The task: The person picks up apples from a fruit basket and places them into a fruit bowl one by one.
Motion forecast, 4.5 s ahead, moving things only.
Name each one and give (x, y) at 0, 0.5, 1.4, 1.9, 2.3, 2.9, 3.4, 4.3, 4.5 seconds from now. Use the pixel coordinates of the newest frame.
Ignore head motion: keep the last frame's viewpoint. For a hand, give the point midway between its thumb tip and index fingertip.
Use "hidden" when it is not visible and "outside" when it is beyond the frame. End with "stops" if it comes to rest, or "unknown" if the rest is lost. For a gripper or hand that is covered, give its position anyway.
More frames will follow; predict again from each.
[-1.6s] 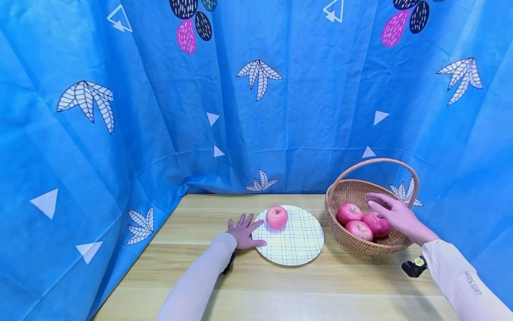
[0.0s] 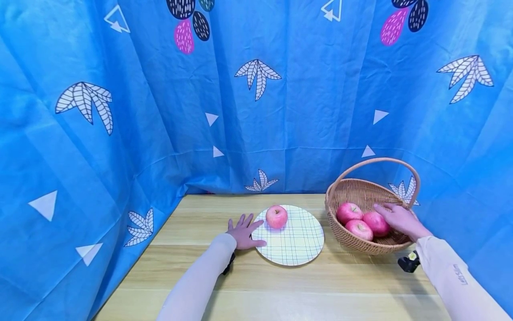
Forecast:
right hand: (378, 205) (378, 210) (370, 216) (368, 216) stops

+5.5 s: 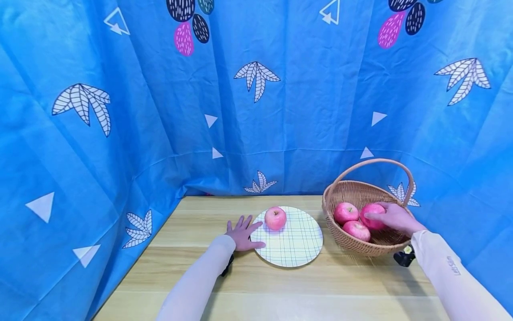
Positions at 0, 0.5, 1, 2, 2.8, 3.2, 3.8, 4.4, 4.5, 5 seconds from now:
red apple: (374, 217) (373, 214) (370, 212) (359, 211) (341, 209) (332, 209) (320, 210) (309, 210) (306, 210) (301, 211)
right hand: (367, 211) (366, 208) (363, 206) (351, 207) (331, 206) (324, 205) (312, 206) (300, 205) (298, 205) (292, 207)

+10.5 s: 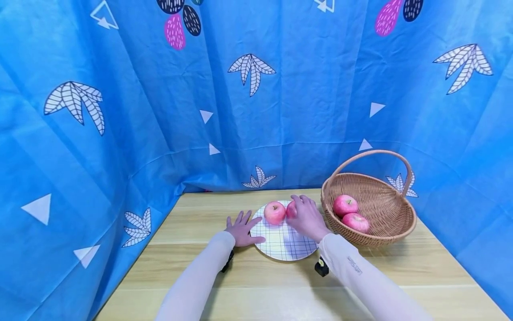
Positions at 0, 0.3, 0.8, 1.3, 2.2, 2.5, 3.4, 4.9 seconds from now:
right hand: (287, 208) (288, 207) (291, 208) (304, 205) (322, 202) (329, 198) (344, 192) (348, 187)

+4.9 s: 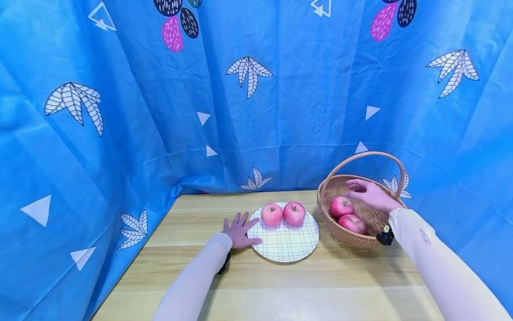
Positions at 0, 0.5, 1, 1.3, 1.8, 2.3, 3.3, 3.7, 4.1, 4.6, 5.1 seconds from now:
right hand: (344, 188) (344, 190) (344, 200) (347, 204) (346, 213) (348, 220) (350, 224) (350, 225) (351, 225) stops

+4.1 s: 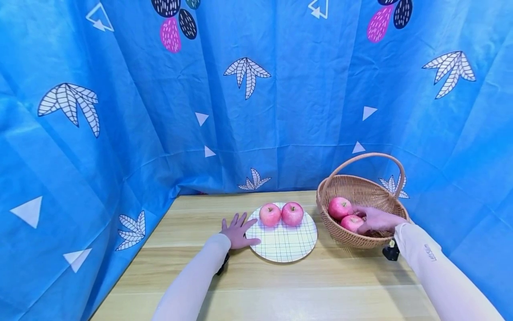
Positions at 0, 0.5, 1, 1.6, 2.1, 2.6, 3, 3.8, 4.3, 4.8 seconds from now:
red apple: (353, 226) (353, 226) (354, 226) (354, 225) (356, 225) (356, 223) (356, 222) (359, 216) (361, 213) (360, 210)
right hand: (349, 225) (352, 227) (352, 227) (352, 227) (352, 227) (351, 221) (352, 220) (354, 215) (355, 210) (354, 207)

